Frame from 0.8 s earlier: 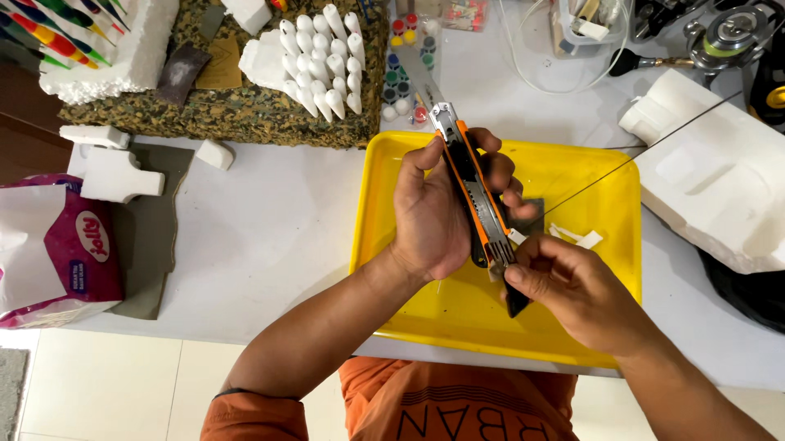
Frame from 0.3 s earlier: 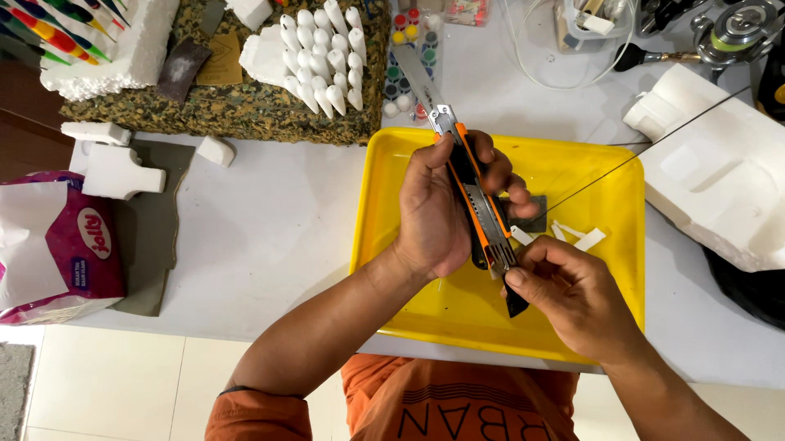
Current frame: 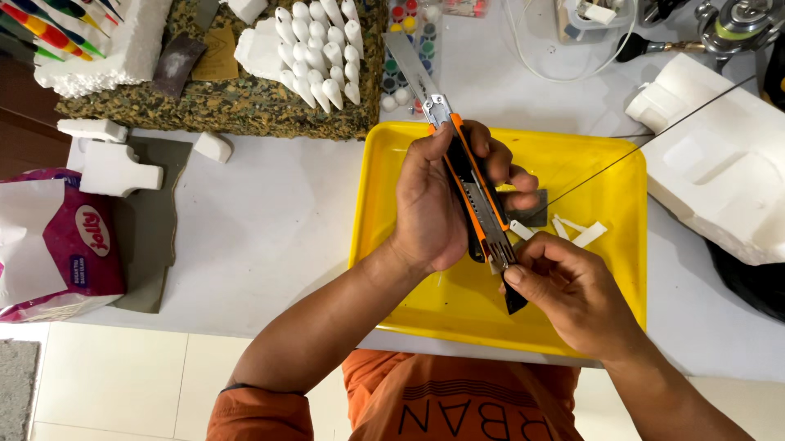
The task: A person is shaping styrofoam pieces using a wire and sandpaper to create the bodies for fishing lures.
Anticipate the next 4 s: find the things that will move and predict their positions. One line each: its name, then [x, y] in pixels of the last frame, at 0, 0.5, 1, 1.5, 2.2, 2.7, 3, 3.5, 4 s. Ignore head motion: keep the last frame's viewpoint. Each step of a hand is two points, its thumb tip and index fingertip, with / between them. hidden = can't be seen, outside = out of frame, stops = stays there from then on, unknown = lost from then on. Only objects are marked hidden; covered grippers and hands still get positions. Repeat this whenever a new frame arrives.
orange and black utility knife: [466, 179] [447, 162] [433, 154] [430, 152] [407, 187] [421, 189] [427, 192] [427, 198] [432, 198]
black spare blade cartridge: [502, 262] [506, 269] [507, 271] [511, 269] [523, 195] [498, 209] [505, 212] [508, 210] [513, 218]
silver snap-off blade: [412, 71] [389, 63] [370, 57] [368, 56] [357, 93] [375, 95] [381, 95] [390, 100] [398, 96]
left hand: [445, 127]/[482, 157] [431, 117]/[467, 146] [408, 101]/[444, 133] [411, 108]/[440, 124] [417, 155]/[422, 160] [473, 181]/[438, 174] [482, 188]/[446, 174] [455, 190]/[446, 177] [467, 179]/[453, 180]
right hand: [509, 273]/[516, 284] [518, 284]/[521, 294] [521, 292]/[521, 304] [531, 297]/[542, 309] [550, 216]/[558, 227] [532, 242]/[536, 252] [523, 234]/[536, 244] [525, 227]/[539, 240] [531, 231]/[545, 246]

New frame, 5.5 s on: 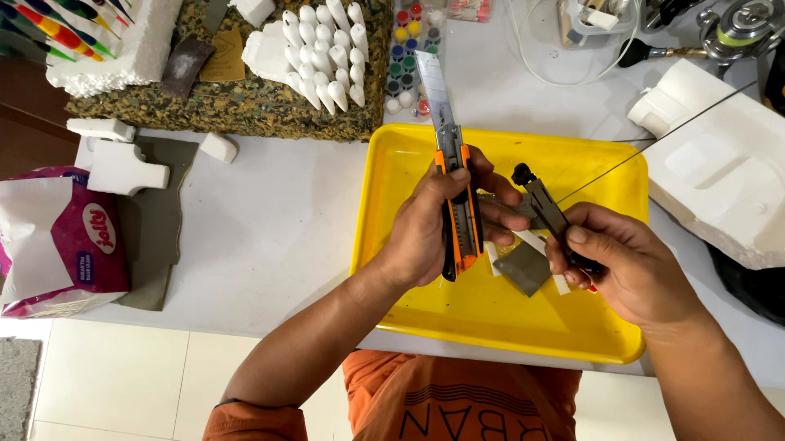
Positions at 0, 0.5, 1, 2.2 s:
orange and black utility knife: [457, 201] [464, 207] [448, 201] [414, 187]
black spare blade cartridge: [554, 219] [551, 212] [536, 214] [550, 98]
silver snap-off blade: [434, 91] [466, 305] stops
left hand: [465, 170]/[485, 173] [472, 174]/[495, 181] [439, 150]/[473, 176] [403, 160]/[418, 149]
right hand: [574, 235]/[567, 240] [572, 227]/[567, 233] [551, 231]/[548, 243] [574, 97]/[579, 101]

